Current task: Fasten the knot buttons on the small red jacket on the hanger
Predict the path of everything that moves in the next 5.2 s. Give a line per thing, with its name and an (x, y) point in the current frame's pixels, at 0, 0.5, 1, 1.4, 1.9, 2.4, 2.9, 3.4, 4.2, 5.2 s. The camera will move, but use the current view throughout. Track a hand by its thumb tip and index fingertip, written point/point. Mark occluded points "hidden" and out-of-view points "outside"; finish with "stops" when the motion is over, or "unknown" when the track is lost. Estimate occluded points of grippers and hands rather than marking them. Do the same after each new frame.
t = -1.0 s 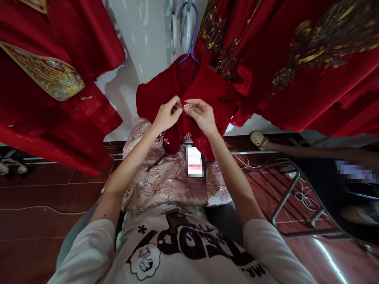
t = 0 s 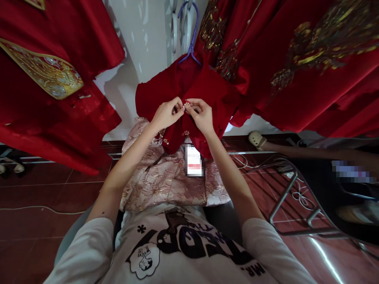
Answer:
left hand: (182, 110)/(183, 109) (181, 113)/(184, 113) (176, 111)/(180, 113) (185, 133)/(182, 131) (173, 132)/(173, 131) (159, 126)/(163, 120) (164, 123)/(166, 119) (164, 122)/(166, 120) (169, 146)/(172, 144) (169, 144)/(171, 144)
right hand: (184, 105)/(185, 102) (183, 108)/(187, 102) (192, 129)/(197, 119) (186, 132)/(184, 126) (169, 135)/(176, 127) (167, 132)/(174, 129) (168, 122)/(166, 120) (169, 119)/(166, 113) (188, 136)/(183, 137) (173, 143)/(175, 141)

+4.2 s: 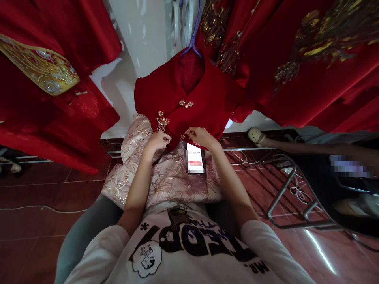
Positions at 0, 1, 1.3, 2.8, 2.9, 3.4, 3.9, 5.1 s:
left hand: (170, 144)/(173, 141) (169, 142)/(172, 141) (169, 140)/(171, 140) (172, 135)/(174, 136) (174, 133)/(176, 133) (174, 129)/(178, 130) (171, 120)/(172, 121) (167, 114)/(167, 115)
right hand: (189, 133)/(184, 134) (173, 140)/(176, 138) (173, 138)/(175, 137) (176, 136)/(177, 134) (178, 133)/(178, 131) (180, 129)/(179, 127) (194, 122)/(193, 120) (195, 126)/(193, 125)

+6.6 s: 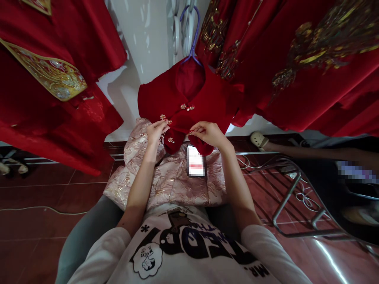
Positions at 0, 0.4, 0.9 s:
left hand: (168, 120)/(166, 122) (190, 110)/(186, 109) (173, 94)/(177, 92)

